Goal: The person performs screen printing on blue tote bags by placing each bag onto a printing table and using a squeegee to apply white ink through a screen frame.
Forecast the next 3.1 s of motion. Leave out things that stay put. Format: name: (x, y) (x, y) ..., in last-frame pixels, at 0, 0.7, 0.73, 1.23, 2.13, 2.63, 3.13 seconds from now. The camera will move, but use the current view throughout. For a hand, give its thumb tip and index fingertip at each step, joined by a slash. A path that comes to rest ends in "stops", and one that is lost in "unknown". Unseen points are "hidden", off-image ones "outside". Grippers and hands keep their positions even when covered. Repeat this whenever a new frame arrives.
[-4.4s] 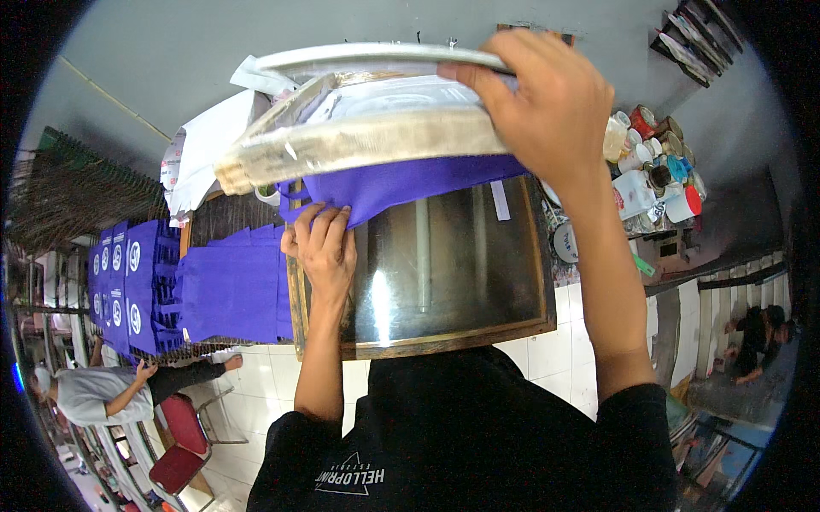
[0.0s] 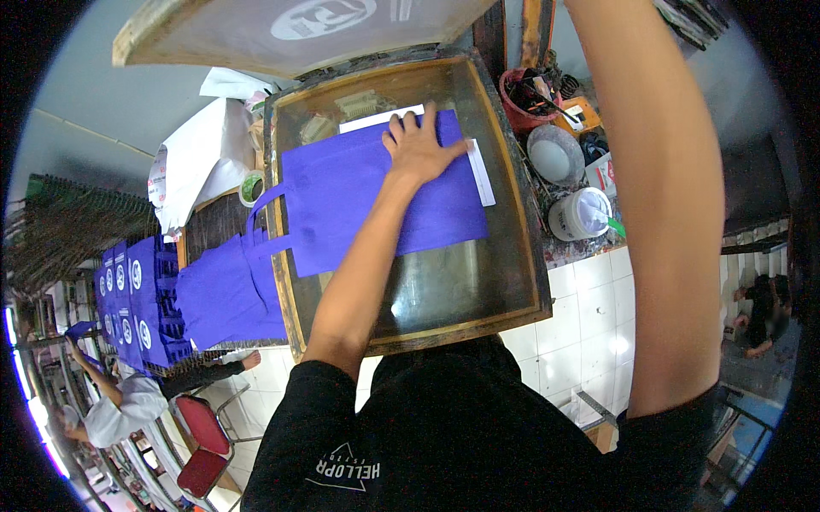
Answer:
wooden screen printing frame: (320, 26) (395, 172) (392, 170) (397, 170) (390, 172) stops
metal squeegee: hidden (393, 215) (390, 218) (381, 159) (374, 116) (388, 193) (403, 250)
blue tote bag: (378, 192) (269, 217) stops
left hand: (471, 142)/(427, 104) (397, 283)/(402, 293) (396, 282)/(402, 293) (398, 289)/(402, 306) (342, 122)/(333, 114) (352, 202)/(344, 192) (361, 291)/(319, 246)
right hand: outside (422, 222)/(437, 213) (421, 222)/(438, 214) (402, 158)/(412, 146) (394, 120)/(428, 105) (414, 197)/(449, 180) (448, 253)/(455, 239)

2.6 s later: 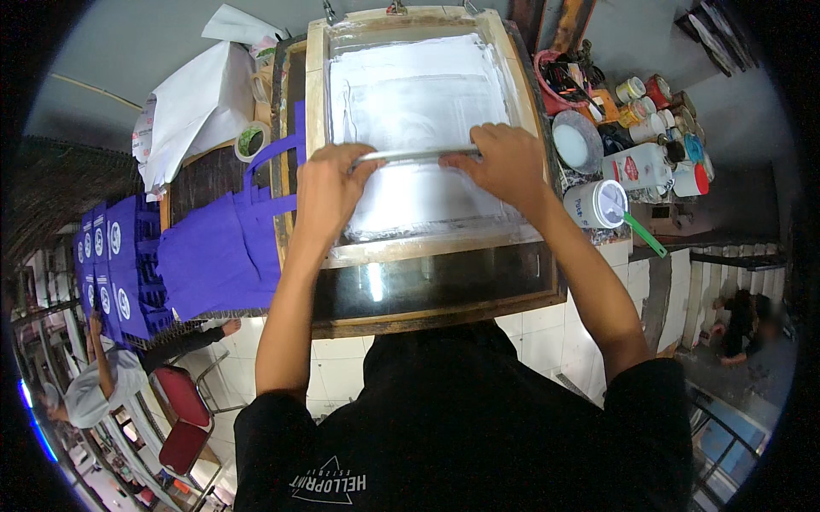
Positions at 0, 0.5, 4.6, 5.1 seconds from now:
metal squeegee: (416, 156) (426, 221) hidden hidden
blue tote bag: (218, 259) (218, 259) (383, 166) (387, 161)
left hand: (377, 162)/(367, 150) (375, 262)/(336, 211) (489, 136)/(462, 96) (497, 133)/(466, 91)
right hand: (445, 164)/(481, 150) (473, 227)/(484, 214) unknown

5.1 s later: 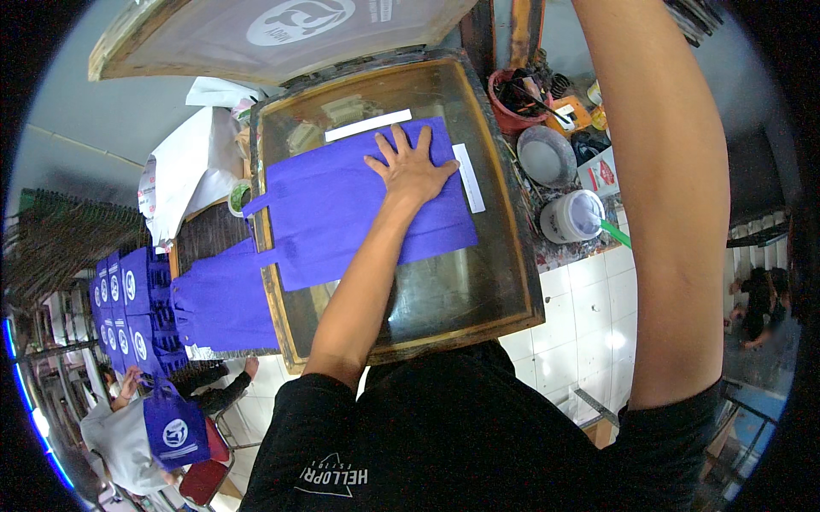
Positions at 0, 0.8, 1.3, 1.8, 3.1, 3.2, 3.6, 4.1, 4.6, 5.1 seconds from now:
wooden screen printing frame: hidden (312, 92) (382, 176) stops
metal squeegee: hidden (300, 55) (384, 258) (384, 261) (381, 264) (381, 264) (383, 264) (382, 265) (382, 265) (373, 232)
blue tote bag: (365, 205) (268, 196) stops
left hand: (457, 165)/(424, 129) (322, 168)/(331, 138) (356, 306)/(378, 296) (338, 179)/(357, 138) (325, 204)/(345, 169) (325, 203)/(343, 167) (325, 205)/(343, 166) (345, 210)/(364, 177) (352, 213)/(372, 184) (250, 276)/(237, 270)

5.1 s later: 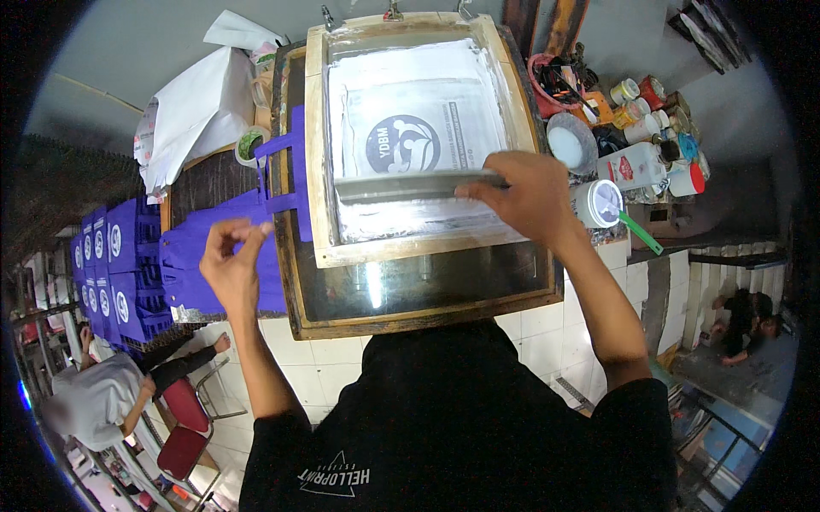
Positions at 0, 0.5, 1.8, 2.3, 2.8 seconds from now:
wooden screen printing frame: (416, 134) (416, 134) (416, 134) (416, 134) (419, 115)
metal squeegee: (416, 187) (404, 143) (407, 138) (417, 224) (429, 130)
left hand: (263, 226)/(248, 219) (257, 256)/(257, 256) (368, 146)/(356, 137) (373, 247)/(359, 216) (356, 233)/(298, 195)
right hand: (462, 195)/(497, 185) (437, 144)/(460, 134) (436, 150)/(471, 134) (458, 226)/(477, 211) (515, 156)/(530, 133)

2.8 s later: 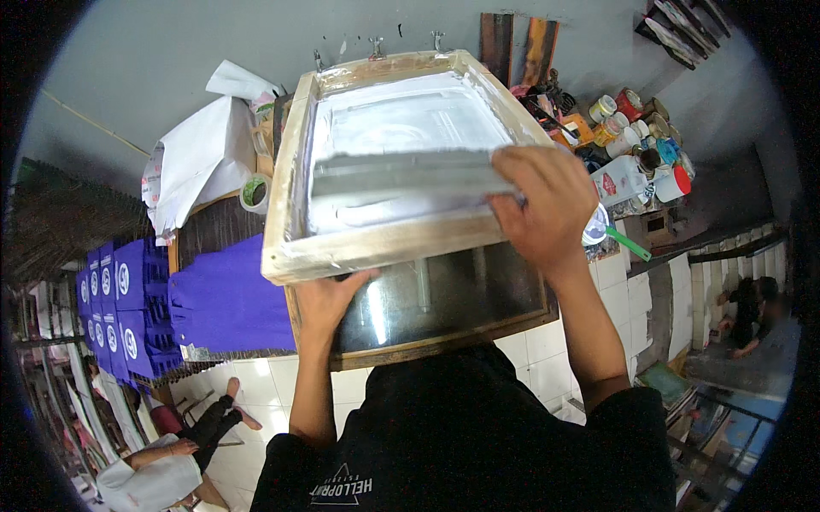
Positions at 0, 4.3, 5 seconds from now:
wooden screen printing frame: (404, 160) hidden (407, 176)
metal squeegee: (410, 174) hidden (410, 235)
blue tote bag: (231, 301) (385, 205) (291, 220)
left hand: (356, 272)/(301, 238) (476, 170)/(443, 130) (420, 286)/(426, 300)

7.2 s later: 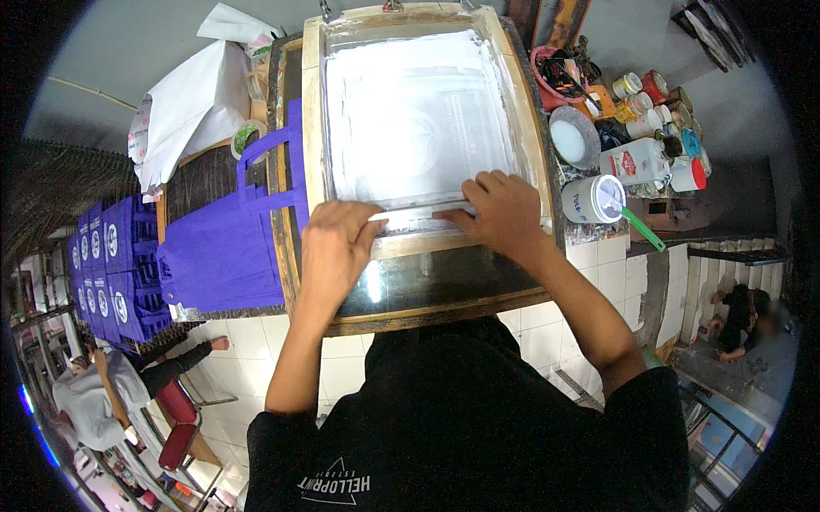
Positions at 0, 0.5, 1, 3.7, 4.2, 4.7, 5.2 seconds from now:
wooden screen printing frame: (416, 128) (427, 123) (385, 53) outside (381, 6) (403, 67) (422, 129)
metal squeegee: (416, 212) (424, 213) outside hidden hidden hidden (427, 179)
blue tote bag: (292, 164) (292, 164) (410, 147) hidden (106, 252) stops
blue tote bag: (220, 259) (220, 259) (220, 259) (379, 170) (389, 157) (390, 150) (285, 175)
left hand: (379, 219)/(374, 209) (356, 262)/(274, 217) (326, 210)/(322, 187) (481, 146)/(456, 99) (494, 133)/(461, 86) (498, 119)/(458, 68) (414, 249)/(422, 256)
right hand: (444, 214)/(472, 194) (487, 217)/(491, 200) outside unknown

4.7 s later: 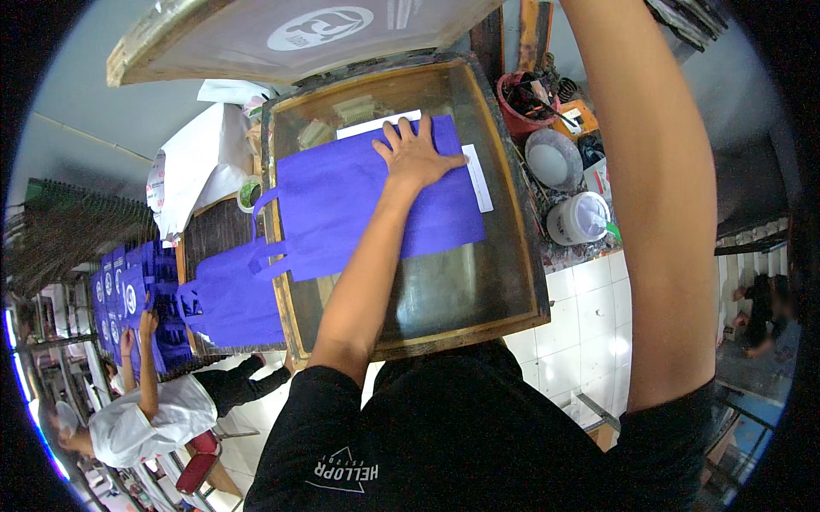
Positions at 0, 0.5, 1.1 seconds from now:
wooden screen printing frame: (364, 138) (385, 180) (392, 174)
metal squeegee: hidden (380, 227) (368, 136)
blue tote bag: (374, 198) (275, 230) (275, 230)
left hand: (465, 157)/(423, 114) (387, 288)/(398, 293) (393, 299)/(401, 306)

